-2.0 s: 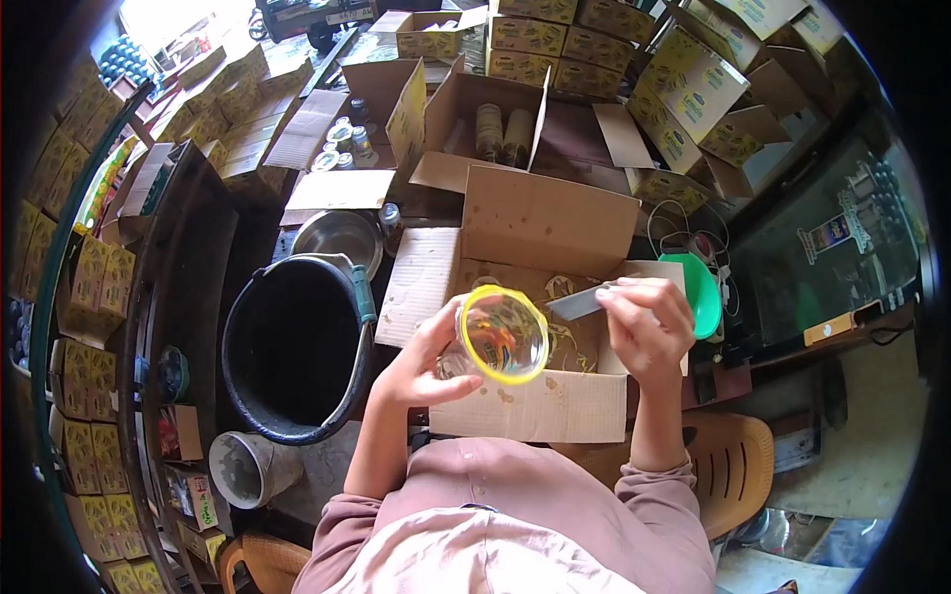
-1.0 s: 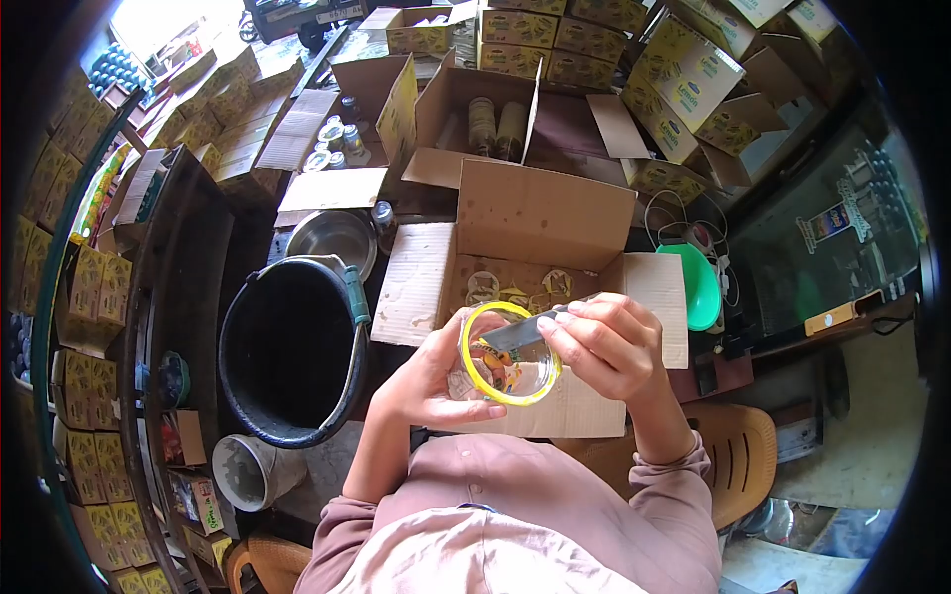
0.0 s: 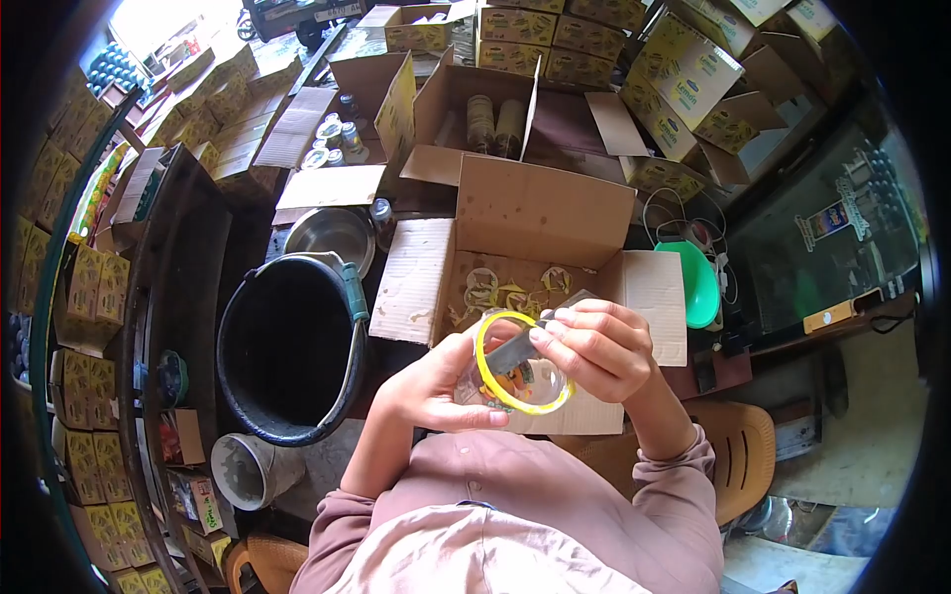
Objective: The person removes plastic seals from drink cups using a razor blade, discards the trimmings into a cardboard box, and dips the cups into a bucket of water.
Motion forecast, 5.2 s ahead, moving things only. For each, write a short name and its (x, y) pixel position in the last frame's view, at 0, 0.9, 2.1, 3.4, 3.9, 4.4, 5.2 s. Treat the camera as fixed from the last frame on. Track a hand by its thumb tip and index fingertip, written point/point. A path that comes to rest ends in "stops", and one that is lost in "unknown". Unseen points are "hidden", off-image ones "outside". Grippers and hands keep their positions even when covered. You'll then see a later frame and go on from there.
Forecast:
clear plastic cup with yellow rim: (514, 367) (505, 371) (479, 314) (483, 318) (486, 323) (492, 335) (503, 343)
gray razor blade: (514, 352) (587, 284) (557, 301) (536, 286) (543, 298) (548, 300) (551, 302)
left hand: (504, 426)/(526, 334) (463, 407)/(535, 369) (505, 349)/(479, 282) (507, 351)/(474, 289) (510, 358)/(475, 291) (508, 371)/(487, 303) (512, 384)/(510, 315)
right hand: (546, 345)/(540, 335) (592, 271)/(595, 273) (547, 314)/(558, 297) (528, 314)/(537, 295) (535, 326)/(544, 309) (542, 330)/(549, 316) (547, 331)/(554, 314)

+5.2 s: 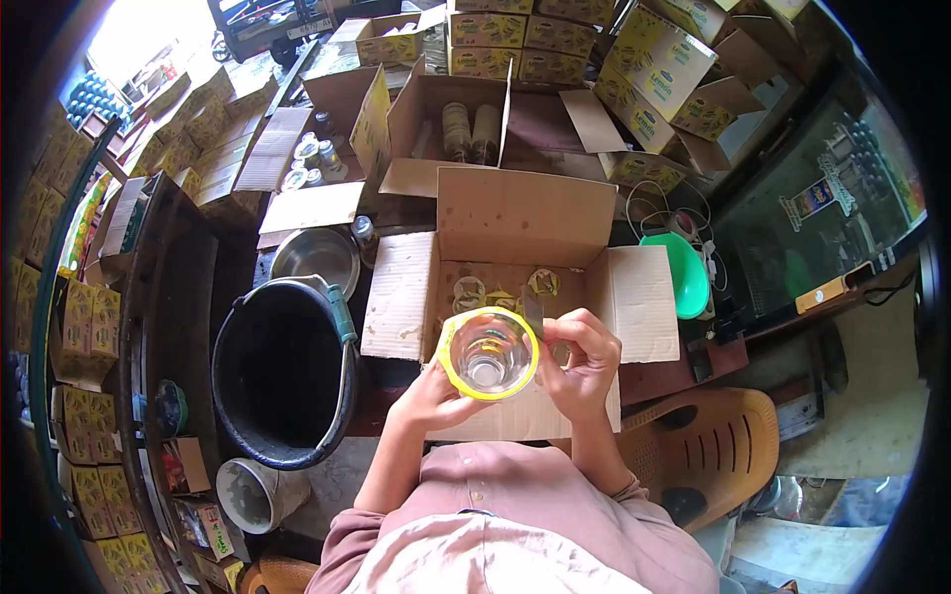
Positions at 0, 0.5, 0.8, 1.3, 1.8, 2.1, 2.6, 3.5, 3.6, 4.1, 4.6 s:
clear plastic cup with yellow rim: (489, 355) (486, 347) (480, 337) (474, 331) (465, 329) (469, 332) (469, 333) (478, 342) (477, 340) stops
gray razor blade: (533, 312) (533, 305) (532, 313) (524, 321) (515, 323) (521, 318) (522, 323) (533, 317) (534, 318) (527, 321) (519, 316)
left hand: (502, 395)/(495, 327) (505, 390)/(483, 316) (499, 376)/(474, 307) (494, 367)/(468, 300) (496, 362)/(453, 300) (501, 367)/(464, 305) (502, 369)/(469, 309) (497, 374)/(467, 312) (496, 373)/(465, 308) (494, 373)/(465, 308) (486, 372)/(460, 310)
right hand: (532, 340)/(537, 323) (532, 334)/(539, 320) (530, 339)/(538, 329) (521, 349)/(529, 336) (508, 350)/(518, 342) (512, 347)/(522, 338) (515, 352)/(523, 343) (526, 344)/(536, 337) (528, 344)/(538, 338) (522, 347)/(531, 338) (519, 342)/(522, 331)

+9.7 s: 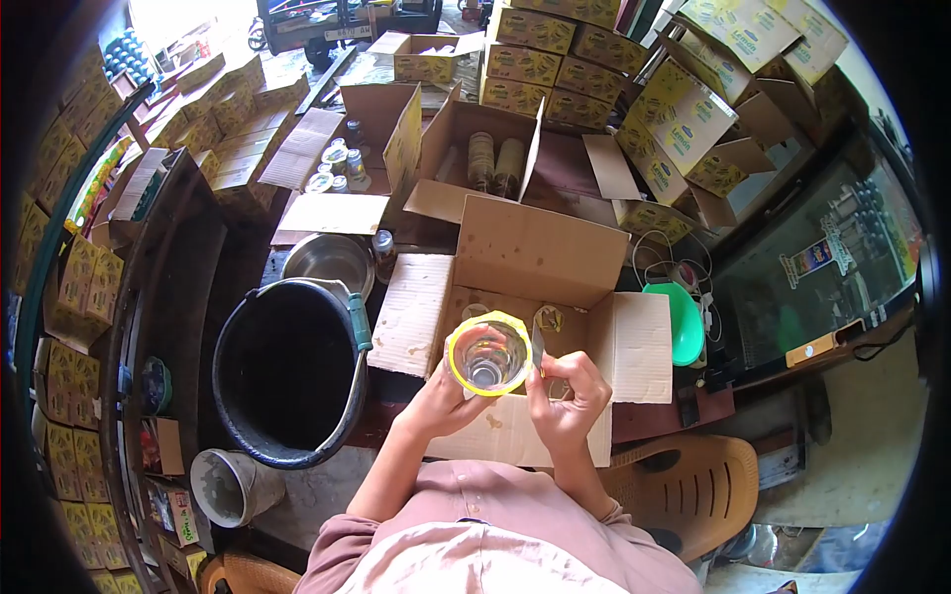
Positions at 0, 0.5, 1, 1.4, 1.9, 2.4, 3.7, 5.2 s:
clear plastic cup with yellow rim: (489, 356) (488, 359) (493, 367) (489, 372) (487, 376) (486, 358) (487, 355) (500, 363)
left hand: (501, 393)/(488, 330) (497, 394)/(488, 334) (494, 403)/(499, 343) (484, 404)/(501, 355) (507, 412)/(504, 353) (507, 397)/(479, 334) (504, 391)/(493, 325) (518, 401)/(503, 338)
right hand: (535, 370)/(540, 362) (532, 363)/(537, 356) (537, 361)/(540, 352) (533, 366)/(537, 358) (532, 367)/(535, 356) (532, 370)/(538, 344) (531, 373)/(543, 351) (541, 363)/(550, 345)

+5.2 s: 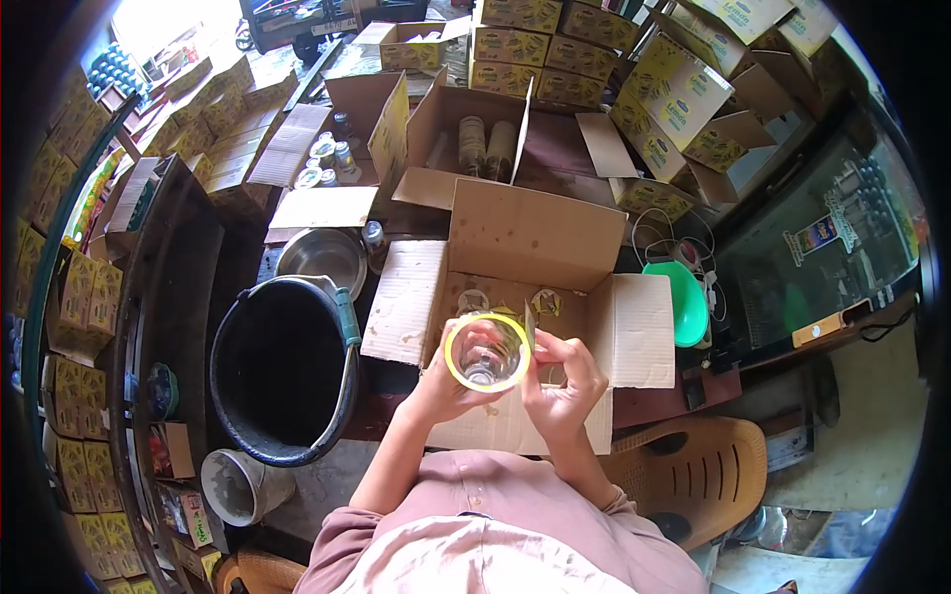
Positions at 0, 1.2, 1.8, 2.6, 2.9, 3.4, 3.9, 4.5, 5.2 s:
left hand: (508, 392)/(489, 327) (499, 383)/(480, 318) (499, 381)/(477, 323) (501, 388)/(489, 327) (499, 403)/(496, 337) (510, 399)/(493, 331) (504, 393)/(481, 321) (501, 407)/(490, 330) (505, 413)/(501, 338)

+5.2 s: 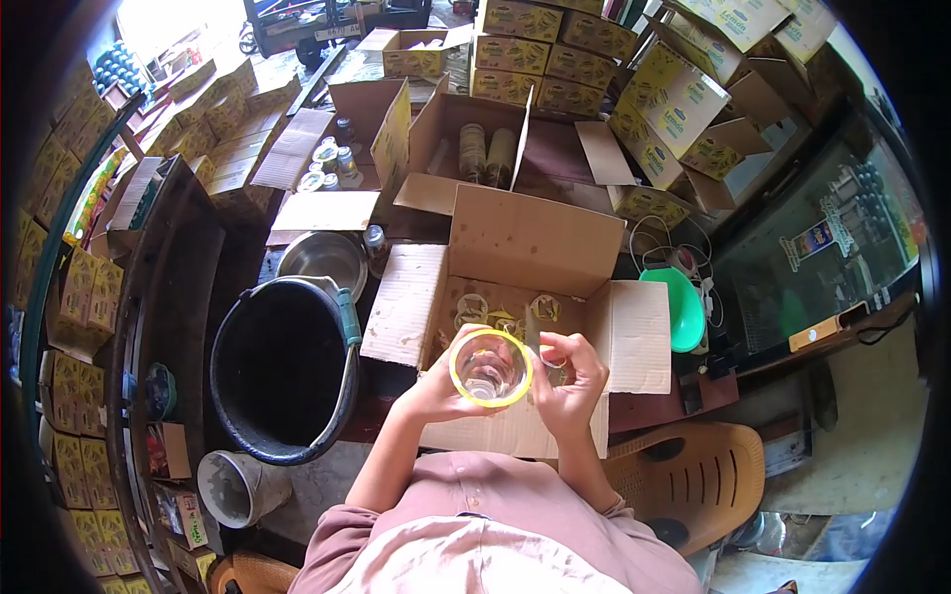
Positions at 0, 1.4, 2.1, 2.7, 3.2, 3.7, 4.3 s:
clear plastic cup with yellow rim: (490, 368) (415, 349) (295, 353) (263, 334) hidden hidden (361, 207)
gray razor blade: (532, 333) (542, 348) (524, 340) (556, 334) (551, 324) (549, 333) (541, 326)
left hand: (503, 412)/(500, 338) (455, 369)/(405, 317) (275, 360)/(284, 336) (253, 320)/(270, 319) (352, 253)/(352, 234) (365, 241)/(368, 224) (366, 238)/(370, 223)
right hand: (534, 356)/(541, 337) (537, 367)/(547, 350) (524, 361)/(530, 346) (549, 354)/(559, 342) (549, 343)/(555, 330) (547, 348)/(553, 336) (539, 343)/(544, 330)

